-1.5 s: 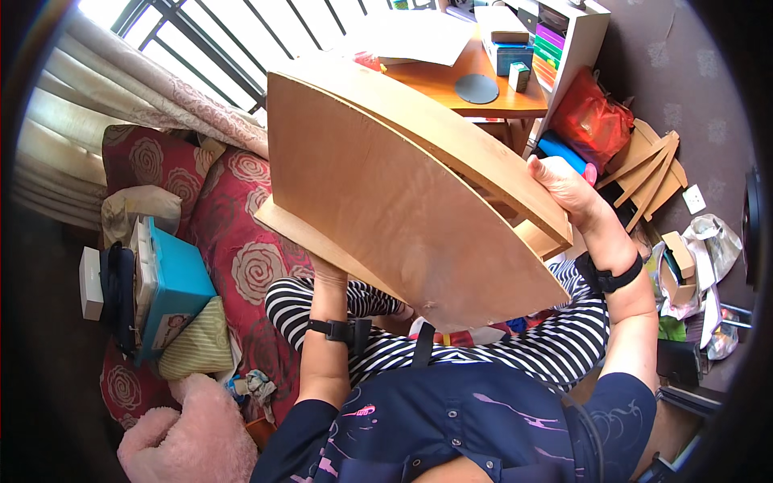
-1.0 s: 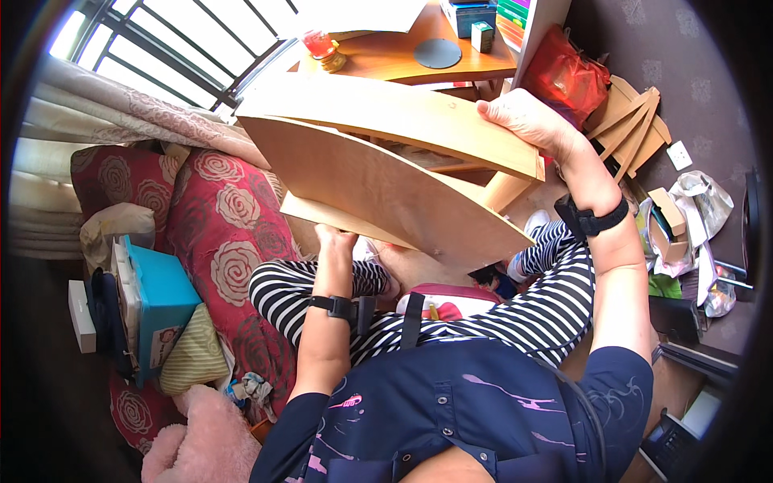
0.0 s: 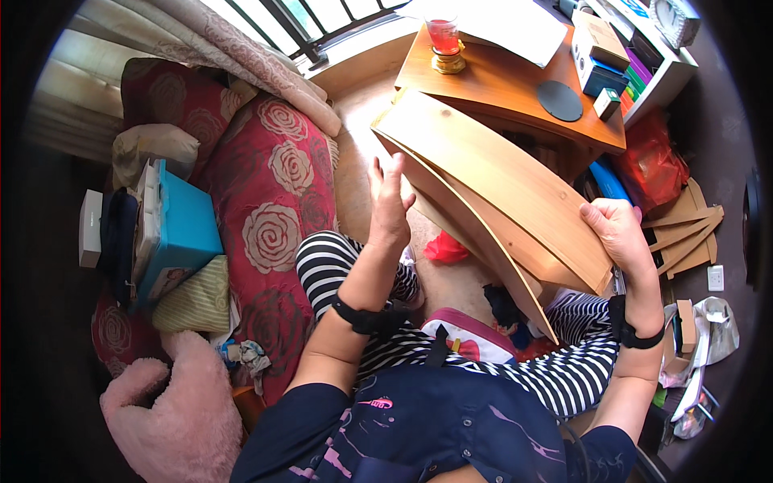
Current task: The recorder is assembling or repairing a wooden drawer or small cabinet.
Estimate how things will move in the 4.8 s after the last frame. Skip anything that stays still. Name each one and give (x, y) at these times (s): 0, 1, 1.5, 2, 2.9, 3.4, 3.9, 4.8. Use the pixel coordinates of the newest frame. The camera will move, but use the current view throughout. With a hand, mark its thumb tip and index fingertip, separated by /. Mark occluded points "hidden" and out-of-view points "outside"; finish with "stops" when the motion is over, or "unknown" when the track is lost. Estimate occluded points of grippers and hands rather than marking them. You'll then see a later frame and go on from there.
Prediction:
wooden drawer frame: (495, 211) (486, 207) (483, 208) (482, 206) (505, 203) (505, 198) (493, 183) (493, 180)
left hand: (396, 157)/(375, 157) (419, 175)/(387, 134) (415, 180)/(386, 134) (409, 180)/(386, 133) (436, 165)/(360, 112) (421, 144)/(394, 123) (430, 139)/(395, 127) (424, 157)/(403, 125)
right hand: (581, 205)/(583, 228) (584, 215)/(595, 241) (583, 216)/(596, 244) (583, 213)/(594, 242) (584, 192)/(591, 219) (584, 199)/(594, 224) (555, 244)/(543, 158) (523, 208)/(495, 120)

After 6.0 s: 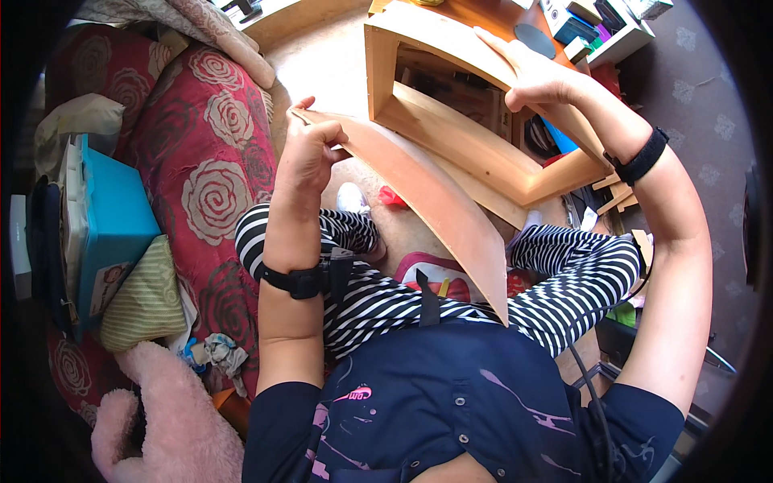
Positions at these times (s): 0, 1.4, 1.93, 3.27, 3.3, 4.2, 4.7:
wooden drawer frame: (477, 115) (506, 148) (562, 177) (368, 336) (375, 354) (733, 193) (650, 160)
thin plywood panel: (423, 193) (413, 218) (370, 194) (222, 241) (214, 240) (228, 67) outside
left hand: (336, 136)/(315, 97) (317, 155)/(319, 150) (255, 96)/(267, 91) (72, 156)/(86, 134) (61, 159)/(76, 137) unknown
right hand: (515, 102)/(480, 30) (510, 99)/(475, 24) (551, 105)/(551, 19) (512, 101)/outside (518, 100)/outside (618, 173)/(658, 107) (608, 191)/(647, 128)

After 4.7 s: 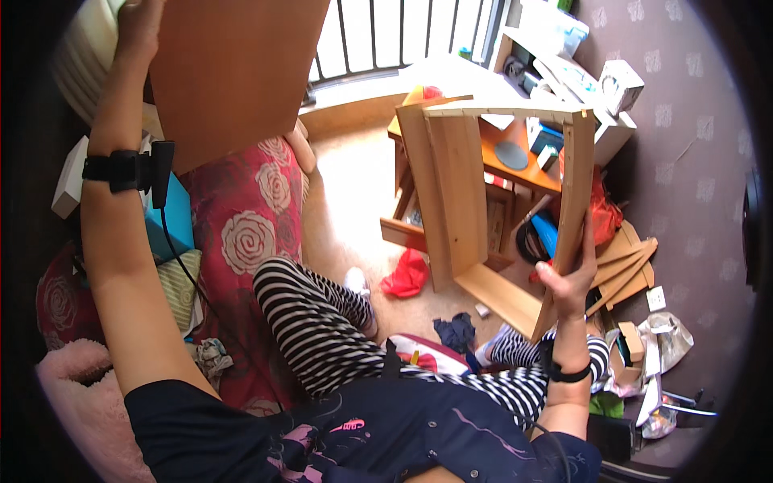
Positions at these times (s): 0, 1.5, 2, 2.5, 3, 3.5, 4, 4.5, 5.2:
wooden drawer frame: (498, 208) (441, 191) (445, 191) (434, 187) stops
thin plywood panel: (236, 66) (258, 131) (256, 131) (283, 107) (487, 152) (548, 200) (561, 219) (570, 208) (547, 187)
left hand: outside (187, 139)/(182, 140) (189, 142)/(183, 138) (192, 146)/(193, 135) (386, 130)/(386, 120) (451, 138)/(452, 129) (462, 136)/(475, 137) (471, 137)/(478, 143) (479, 127)/(484, 130)
right hand: (546, 266)/(586, 209) (489, 190)/(467, 139) (492, 200)/(476, 142) (499, 149)/(509, 120) (594, 223)/(617, 197) (650, 297)/(660, 289) (655, 301)/(659, 300) (655, 298)/(658, 296) (674, 304)/(689, 286)

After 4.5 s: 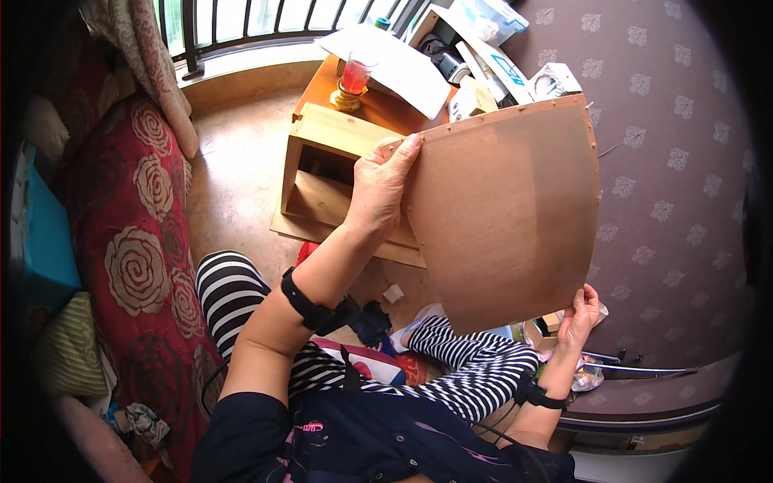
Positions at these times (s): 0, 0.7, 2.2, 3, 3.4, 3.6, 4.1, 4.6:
thin plywood panel: (507, 215) (506, 209) (595, 215) (486, 243) (525, 274) (539, 260) (410, 232) (370, 218)
left hand: (414, 138)/(417, 143) (427, 127)/(431, 131) (479, 182)/(476, 152) (380, 184)/(386, 132) (401, 194)/(440, 170) (406, 214)/(426, 186) (288, 202)/(295, 204) (266, 190)/(266, 194)
right hand: (580, 290)/(583, 287) (599, 294)/(614, 280) (612, 329)/(619, 313) (582, 313)/(580, 295) (608, 311)/(619, 299) (617, 300)/(624, 290) (512, 262)/(512, 258) (473, 238)/(474, 233)

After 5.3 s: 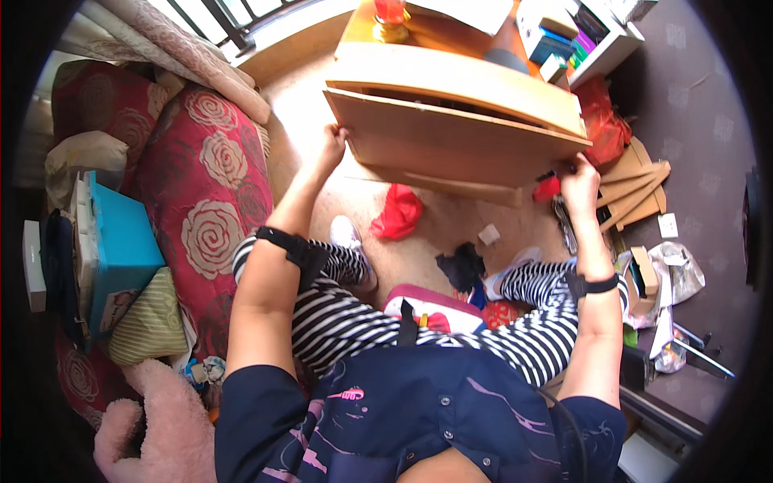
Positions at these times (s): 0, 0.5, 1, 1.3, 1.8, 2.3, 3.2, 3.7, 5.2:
wooden drawer frame: (457, 97) (457, 97) (457, 97) (457, 97) (457, 97) (457, 97) (482, 121) (472, 120) (457, 125)
thin plywood panel: (449, 142) (451, 137) (453, 131) (452, 136) (450, 137) (439, 170) (434, 182) stops
left hand: (342, 128)/(345, 132) (341, 120)/(346, 124) (343, 115)/(338, 112) (339, 120)/(337, 120) (332, 121)/(333, 123) (336, 151)/(333, 149) (328, 157)/(330, 151) (319, 157)/(328, 153) (320, 156)/(328, 153)
right hand: (563, 165)/(562, 155) (569, 163)/(570, 151) (574, 152)/(577, 142) (567, 156)/(570, 147) (565, 160)/(568, 147) (546, 186)/(542, 178) (561, 151)/(563, 153) (546, 164)/(551, 159) (518, 184)/(523, 174)

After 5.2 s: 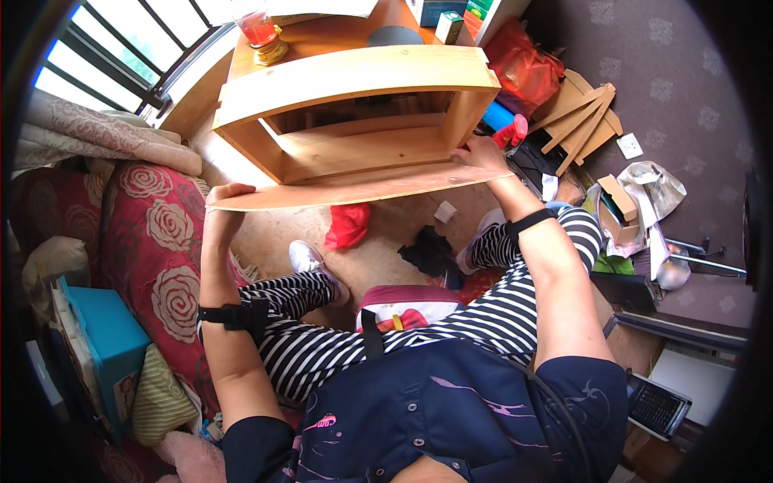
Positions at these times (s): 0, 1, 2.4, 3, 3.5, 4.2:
wooden drawer frame: (360, 121) (355, 114) (337, 115) (319, 102) (297, 95) (285, 94)
thin plywood panel: (362, 188) (363, 176) (359, 171) (354, 148) (355, 144) (351, 142)
left hand: (245, 197)/(251, 190) (258, 192)/(256, 187) (269, 181)/(265, 170) (272, 169)/(266, 165) (274, 160)/(265, 155) (272, 157)/(269, 154)
right hand: (453, 154)/(456, 142) (492, 96)/(501, 78) (365, 101)/(381, 79) (363, 88)/(370, 73) (293, 112)/(303, 91) (280, 104)/(291, 89)

